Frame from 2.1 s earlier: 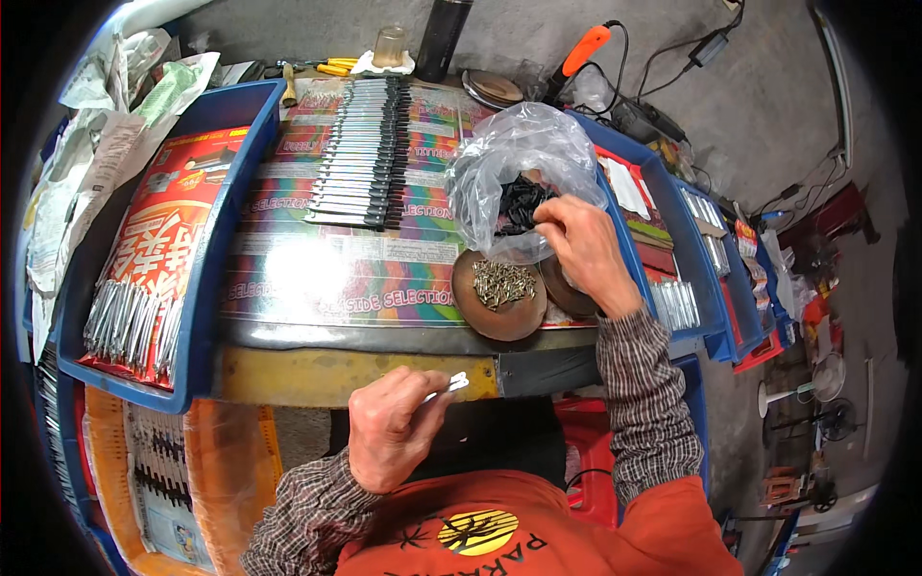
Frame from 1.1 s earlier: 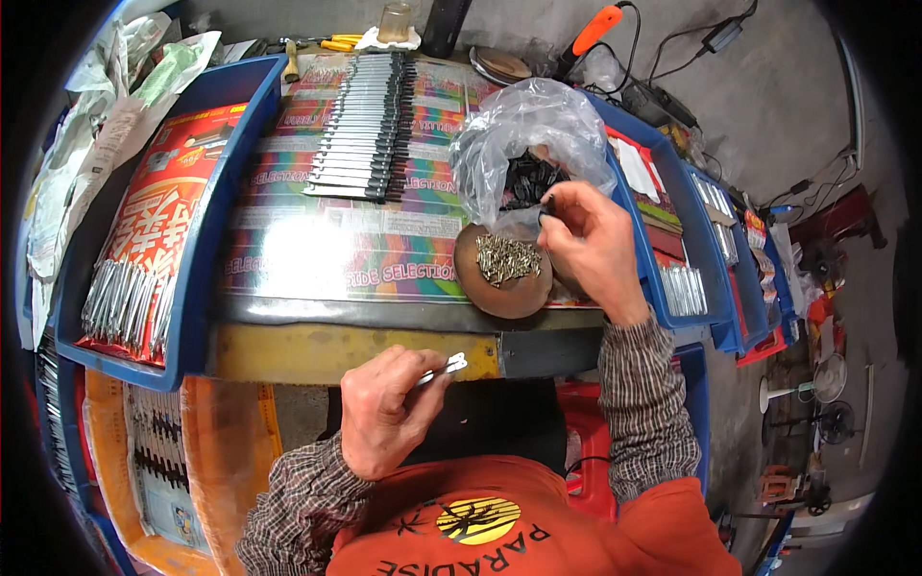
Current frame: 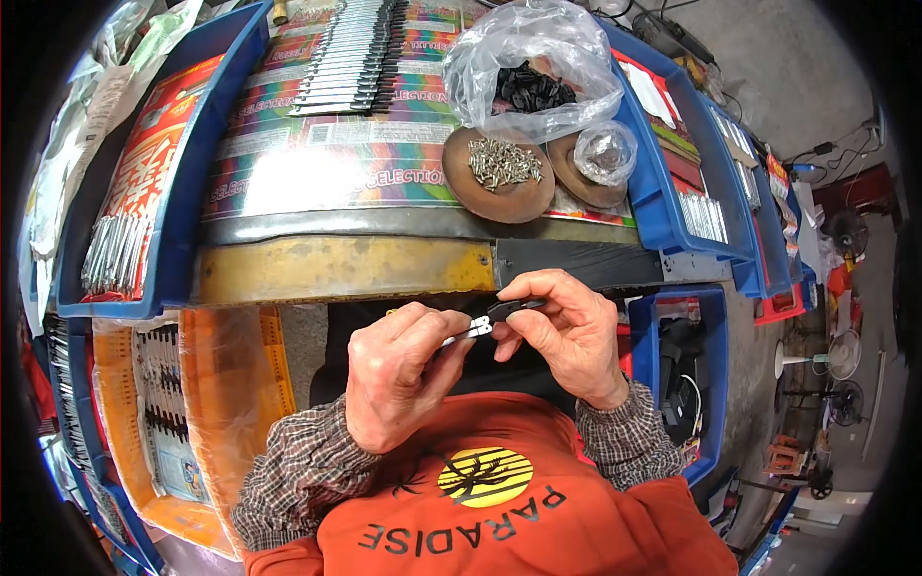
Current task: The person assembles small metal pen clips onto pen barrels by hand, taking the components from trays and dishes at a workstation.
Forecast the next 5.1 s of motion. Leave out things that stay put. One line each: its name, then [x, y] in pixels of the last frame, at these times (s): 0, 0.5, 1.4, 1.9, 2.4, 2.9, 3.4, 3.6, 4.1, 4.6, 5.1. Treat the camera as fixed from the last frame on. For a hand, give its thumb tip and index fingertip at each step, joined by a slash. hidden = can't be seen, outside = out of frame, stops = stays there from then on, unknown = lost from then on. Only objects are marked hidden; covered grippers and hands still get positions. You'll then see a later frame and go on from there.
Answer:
silver metal barrel pair: [467, 331] [469, 347] [466, 379] [467, 392] [470, 394] [468, 389] [467, 386] [471, 375] [456, 339] [425, 326] [428, 325]
black plastic clip cap: [507, 310] [489, 332] [480, 369] [481, 386] [484, 390] [481, 385] [479, 383] [484, 372] [473, 333] [440, 322] [443, 320]
left hand: [454, 341]/[461, 324] [462, 351]/[464, 337] [459, 384]/[459, 372] [462, 398]/[462, 384] [465, 401]/[465, 387] [462, 396]/[462, 383] [459, 394]/[463, 378] [461, 385]/[466, 369] [447, 349]/[450, 331] [419, 334]/[418, 318] [424, 332]/[422, 318]
right hand: [511, 315]/[502, 290] [495, 327]/[483, 317] [481, 374]/[475, 356] [483, 389]/[477, 375] [481, 394]/[477, 382] [479, 390]/[477, 377] [477, 388]/[475, 374] [482, 379]/[478, 360] [543, 243]/[545, 220] [509, 225]/[528, 181] [506, 228]/[527, 186]

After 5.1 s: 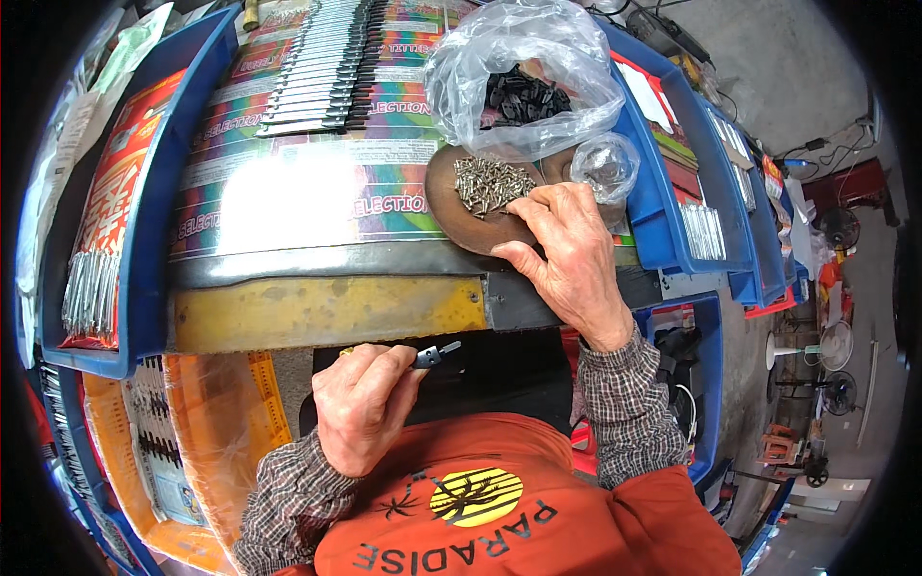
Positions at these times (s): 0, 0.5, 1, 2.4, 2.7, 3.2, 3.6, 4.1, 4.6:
black plastic clip cap: [432, 356] [436, 356] [440, 355] [456, 378] [461, 378] [468, 371] [445, 344] stops
right hand: [496, 253]/[519, 206] [498, 266]/[514, 220] [514, 254]/[524, 247] [470, 388]/[467, 368] [474, 380]/[474, 371] [468, 363]/[464, 364] [498, 254]/[514, 211] [493, 260]/[508, 220] [510, 261]/[520, 254]

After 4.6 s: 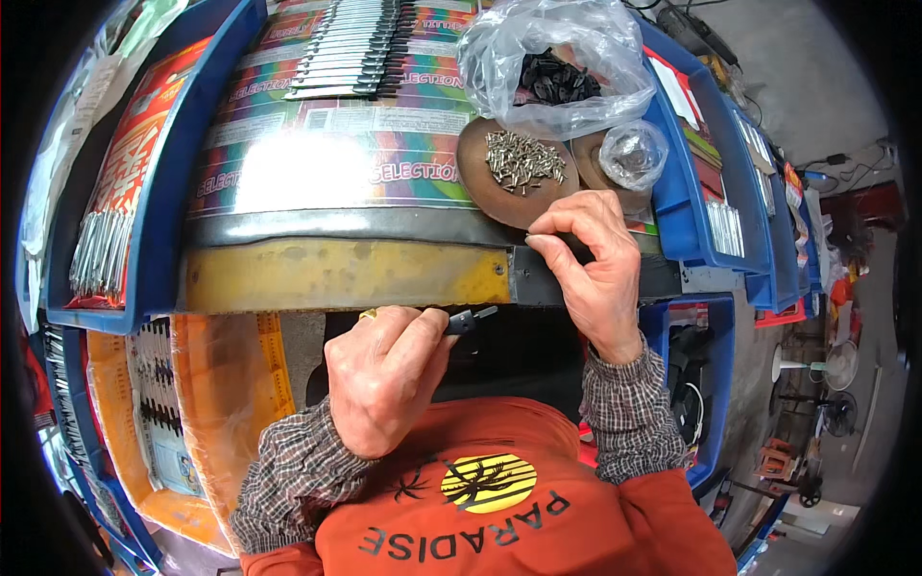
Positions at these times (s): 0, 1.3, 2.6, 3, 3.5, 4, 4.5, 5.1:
silver metal barrel pair: hidden hidden hidden [335, 117] [329, 113] [324, 109] stops
black plastic clip cap: [464, 321] [477, 353] [457, 295] [352, 111] [370, 105] [378, 105] [364, 104] [364, 104]
left hand: [434, 339]/[438, 323] [460, 363]/[462, 352] [422, 313]/[430, 289] [322, 129]/[331, 108] [342, 115]/[353, 99] [345, 116]/[354, 105] [144, 203]/[140, 201] [172, 212]/[150, 221]
right hand: [535, 240]/[545, 233] [490, 356]/[496, 343] [493, 321]/[499, 291] [498, 285]/[506, 267] [496, 291]/[498, 275] [507, 279]/[507, 269] [510, 272]/[507, 266] [510, 293]/[509, 281]

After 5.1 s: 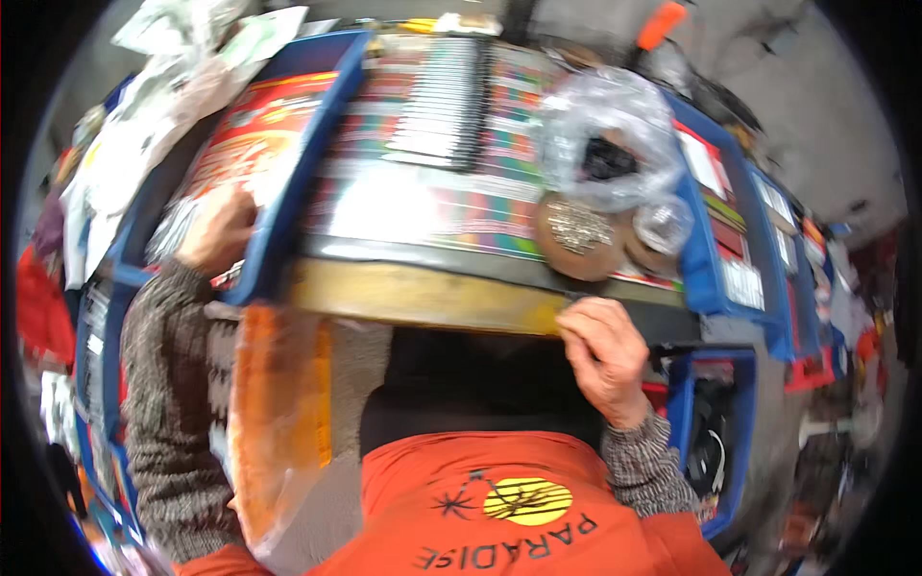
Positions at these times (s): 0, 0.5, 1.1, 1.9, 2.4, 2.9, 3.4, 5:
long silver metal barrel: hidden hidden hidden [198, 156] [435, 286] [547, 344] [547, 353] hidden
short silver metal barrel: hidden hidden hidden [720, 262] [760, 252] [617, 368] [566, 377] [553, 377]
left hand: [270, 221]/[244, 223] [220, 206]/[218, 201] [208, 200]/[206, 203] [194, 187]/[193, 169] [424, 289]/[430, 270] [541, 362]/[541, 354] [543, 370]/[543, 360] unknown
right hand: [564, 332]/[565, 321] [674, 318]/[681, 310] [722, 266]/[721, 256] [719, 268]/[726, 260] [755, 259]/[756, 261] [606, 373]/[607, 348] [555, 387]/[552, 344] [548, 384]/[542, 336]

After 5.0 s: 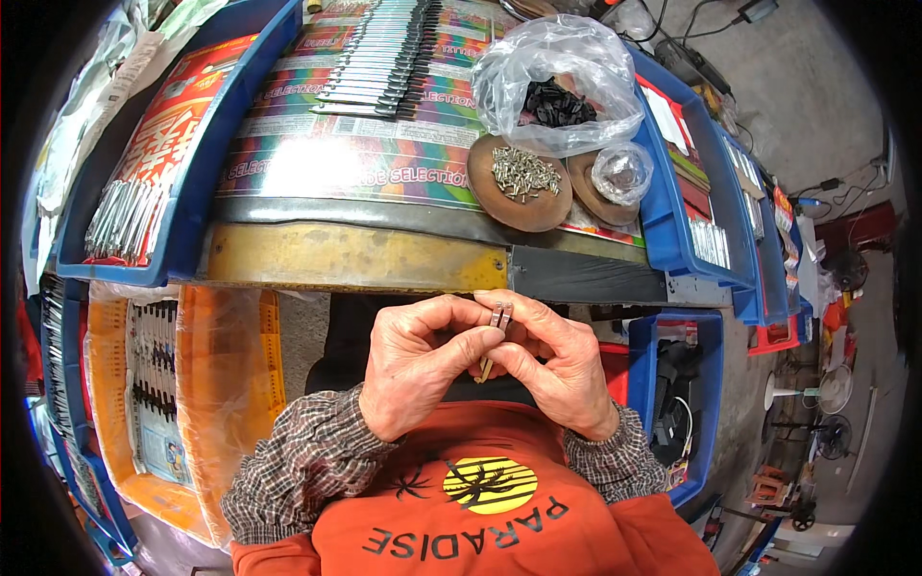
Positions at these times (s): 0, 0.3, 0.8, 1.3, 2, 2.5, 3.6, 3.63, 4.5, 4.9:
long silver metal barrel: hidden hidden [494, 320] [491, 316] [489, 357] [503, 295] [461, 289] [462, 290] [455, 303] [452, 305]
short silver metal barrel: [497, 340] [497, 340] [496, 339] [493, 335] [494, 362] [506, 300] [465, 296] [466, 297] [460, 308] [457, 310]
right hand: [492, 348]/[483, 294] [491, 347]/[482, 293] [490, 347]/[483, 290] [487, 343]/[479, 287] [505, 343]/[493, 318] [512, 298]/[507, 282] [544, 124]/[549, 117] [544, 123]/[549, 116] [477, 170]/[455, 151] [464, 179]/[455, 176]

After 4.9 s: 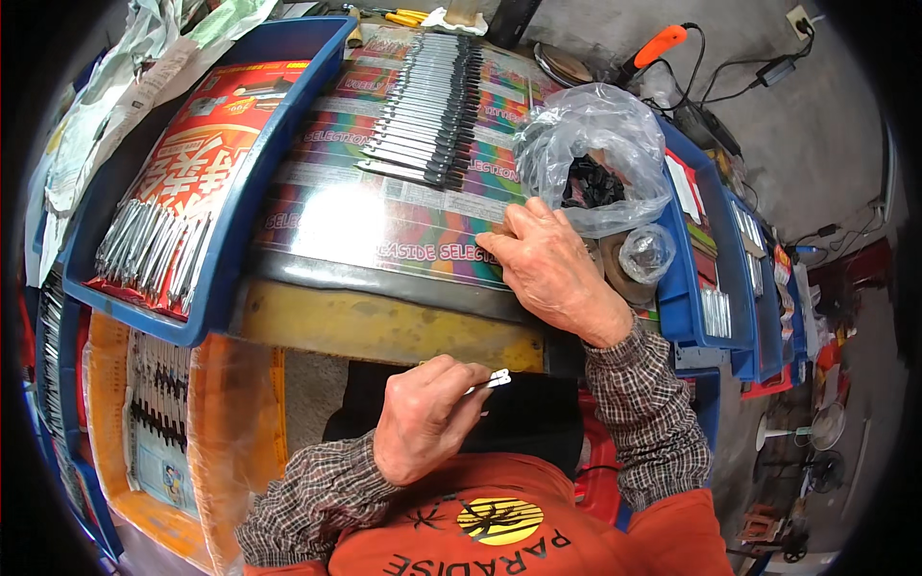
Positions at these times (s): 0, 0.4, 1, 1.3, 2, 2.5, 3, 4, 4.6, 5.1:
long silver metal barrel: [491, 379] [495, 379] [484, 387] [489, 384] [483, 386] [476, 388] [480, 391] [487, 391] [489, 393] [492, 397]
short silver metal barrel: [496, 383] [499, 383] [489, 393] [494, 390] [487, 391] [480, 394] [484, 397] [491, 397] stops
black plastic clip cap: hidden hidden [536, 303] [560, 328] hidden hidden [563, 335] [573, 353] [570, 374] [564, 395]
left hand: [481, 390]/[487, 374] [485, 391]/[488, 377] [474, 402]/[476, 386] [478, 396]/[484, 383] [471, 398]/[478, 385] [462, 401]/[469, 387] [466, 402]/[474, 389] [476, 405]/[480, 392] [475, 406]/[484, 393] [478, 412]/[486, 399]
right hand: [504, 255]/[496, 250] [514, 271]/[501, 267] [541, 312]/[531, 299] [548, 335]/[553, 317] [525, 333]/[506, 297] [534, 347]/[516, 305] [548, 343]/[552, 322] [575, 351]/[557, 339] [564, 365]/[559, 369] [569, 365]/[556, 378]

